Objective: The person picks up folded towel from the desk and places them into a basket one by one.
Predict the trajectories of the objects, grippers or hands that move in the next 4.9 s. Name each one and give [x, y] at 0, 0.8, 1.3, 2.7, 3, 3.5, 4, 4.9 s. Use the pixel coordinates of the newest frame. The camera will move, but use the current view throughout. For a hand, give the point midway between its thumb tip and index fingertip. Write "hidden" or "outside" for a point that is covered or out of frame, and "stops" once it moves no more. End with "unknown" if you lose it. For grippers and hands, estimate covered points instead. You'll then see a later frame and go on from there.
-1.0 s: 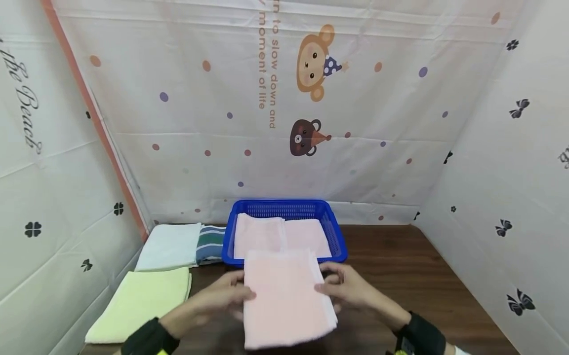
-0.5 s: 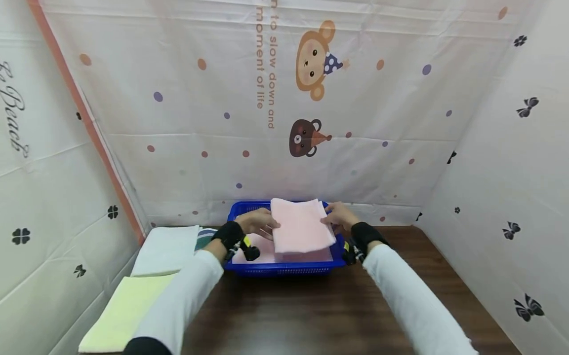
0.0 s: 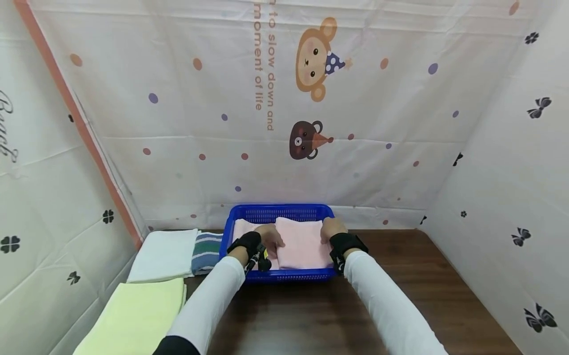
folded pink towel: [303, 244] [305, 261] stops
folded yellow towel: [133, 319] [138, 320] hidden [266, 344] [267, 344] [258, 343] [255, 345] [256, 249]
left hand: [285, 248] [143, 286] unknown
right hand: [327, 238] [343, 241] [355, 261] [303, 345] [302, 341] [297, 334] [288, 327] [291, 235]

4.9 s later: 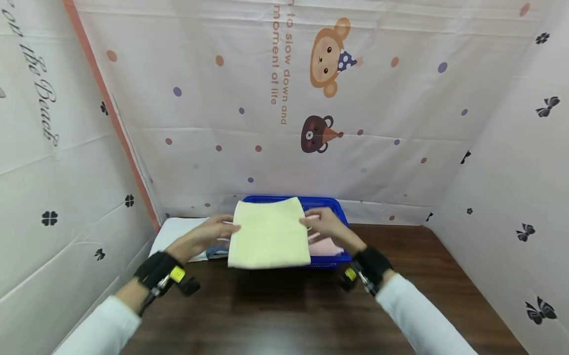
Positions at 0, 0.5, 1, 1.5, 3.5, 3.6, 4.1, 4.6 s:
blue and green striped towel: [217, 250] hidden hidden hidden hidden [215, 307] [282, 322] [291, 320]
right hand: [300, 223] [294, 226] [293, 235] [306, 229] [363, 275] [355, 291] [308, 340] [307, 337]

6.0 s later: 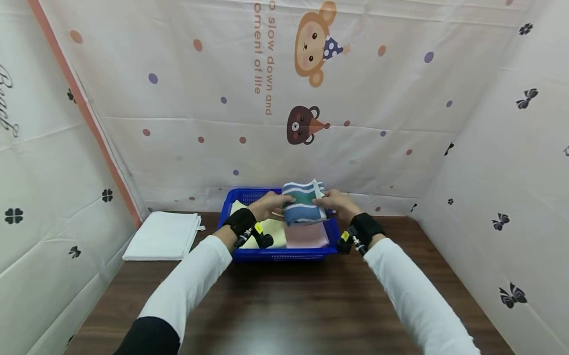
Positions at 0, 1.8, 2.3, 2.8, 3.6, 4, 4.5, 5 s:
blue and green striped towel: [304, 202] [304, 220] stops
folded white towel: [163, 236] [171, 236] [181, 257] [211, 314] [261, 312] [264, 311] stops
left hand: [294, 203] [152, 242] [167, 268] [195, 324] [239, 316] [240, 315] [236, 315] [240, 310]
right hand: [317, 204] [341, 265] [335, 265] [338, 271] [328, 288] [290, 311] [290, 304] [294, 311]

